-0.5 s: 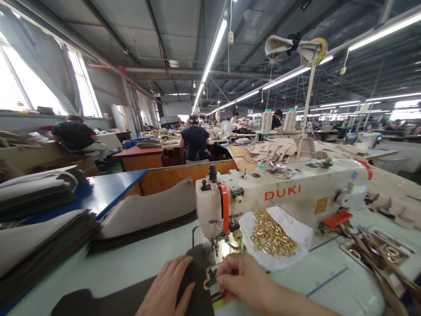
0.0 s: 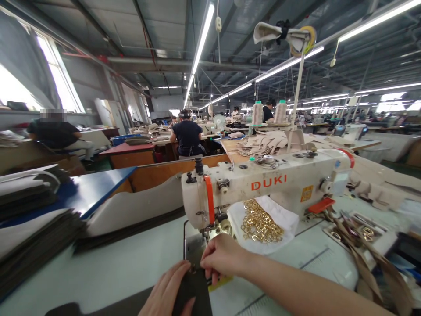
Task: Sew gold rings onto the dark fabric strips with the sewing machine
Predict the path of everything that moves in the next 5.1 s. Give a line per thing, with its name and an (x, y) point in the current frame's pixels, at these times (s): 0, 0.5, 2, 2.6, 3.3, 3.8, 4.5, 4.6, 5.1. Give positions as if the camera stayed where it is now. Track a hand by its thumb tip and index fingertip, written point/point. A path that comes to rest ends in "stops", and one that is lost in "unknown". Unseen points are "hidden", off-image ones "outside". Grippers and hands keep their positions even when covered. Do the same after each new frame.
dark fabric panel with grey backing: (133, 303) (135, 314) (142, 297) (141, 300) (141, 299) (142, 295) (143, 297) (142, 297) (134, 302)
gold ring with dark fabric tab: (195, 269) (201, 263) (203, 261) (204, 261) (209, 261) (208, 261) (209, 262) (208, 262) (201, 264)
right hand: (201, 269)/(203, 271) (202, 266)/(203, 269) (207, 281)/(208, 274) (207, 282)/(208, 274) outside/(218, 303) (199, 308)/(206, 301) (200, 310)/(207, 302) (200, 309)/(206, 300) (201, 292)/(203, 282)

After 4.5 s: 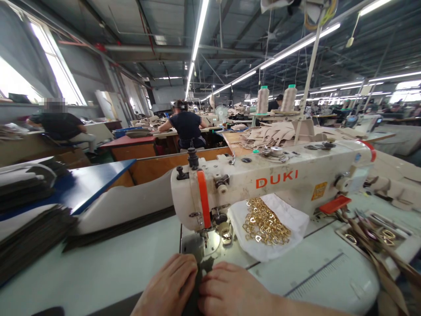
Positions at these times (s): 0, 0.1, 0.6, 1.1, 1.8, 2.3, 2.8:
dark fabric panel with grey backing: (128, 308) (127, 309) (118, 315) (135, 291) (141, 278) (134, 286) (134, 285)
gold ring with dark fabric tab: (206, 265) (206, 265) (198, 268) (204, 253) (205, 241) (206, 243) (205, 244)
left hand: (194, 269)/(200, 276) (195, 269)/(200, 276) (189, 276)/(200, 276) (202, 257)/(207, 258) (203, 243)/(207, 245) (201, 251)/(207, 245) (193, 264)/(205, 247)
right hand: outside/(204, 309) outside/(203, 307) (197, 299)/(200, 287) (209, 278)/(210, 274) (211, 263)/(212, 263) (210, 270)/(210, 267) (211, 277)/(209, 273)

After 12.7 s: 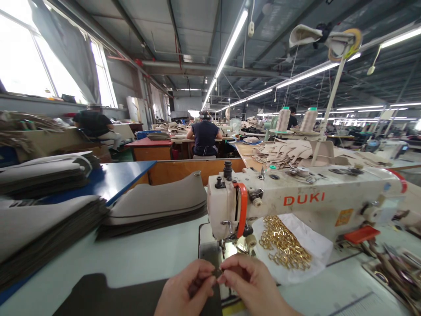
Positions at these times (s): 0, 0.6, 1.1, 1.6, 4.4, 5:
dark fabric panel with grey backing: (138, 298) (138, 298) (138, 298) (138, 298) outside (146, 315)
gold ring with dark fabric tab: (218, 274) (219, 283) (215, 290) (219, 282) (217, 275) (220, 275)
left hand: (213, 282)/(215, 275) (220, 280)/(216, 281) (210, 297)/(210, 294) (216, 292)/(209, 291) (212, 280)/(217, 290) (212, 278)/(217, 288)
right hand: (223, 279)/(220, 274) (219, 283)/(221, 282) (215, 311)/(218, 290) (227, 291)/(225, 293) (215, 277)/(218, 283) (229, 288)/(228, 293)

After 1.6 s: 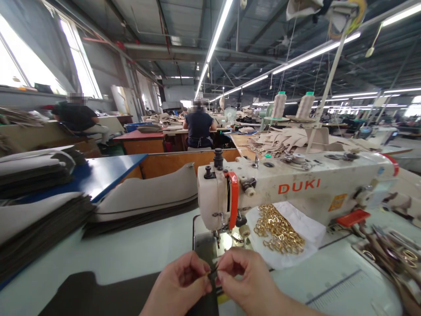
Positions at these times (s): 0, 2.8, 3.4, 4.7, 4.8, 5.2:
dark fabric panel with grey backing: (132, 295) (135, 314) (135, 313) (143, 296) stops
gold ring with dark fabric tab: (213, 272) (211, 266) (214, 265) (218, 263) stops
left hand: (210, 283)/(202, 282) (206, 271)/(212, 280) (206, 269)/(212, 277) (208, 270)/(213, 279) stops
right hand: (221, 280)/(219, 282) (210, 266)/(212, 273) (224, 276)/(223, 281) (210, 315)/(214, 302) stops

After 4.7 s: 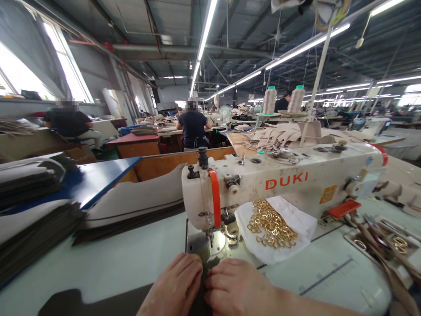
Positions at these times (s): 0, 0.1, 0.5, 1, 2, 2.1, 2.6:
dark fabric panel with grey backing: (132, 302) (132, 301) (133, 301) (124, 309) (146, 273) stops
gold ring with dark fabric tab: (210, 263) (209, 263) (210, 263) (205, 266) (211, 241) stops
left hand: (199, 271)/(205, 280) (200, 270)/(206, 280) (200, 270)/(206, 281) (197, 270)/(207, 279) (205, 244)/(214, 248) (207, 243)/(214, 246) (209, 241)/(214, 245)
right hand: outside/(207, 302) (203, 315)/(207, 303) (202, 315)/(206, 302) (205, 300)/(206, 287) (219, 267)/(215, 263) stops

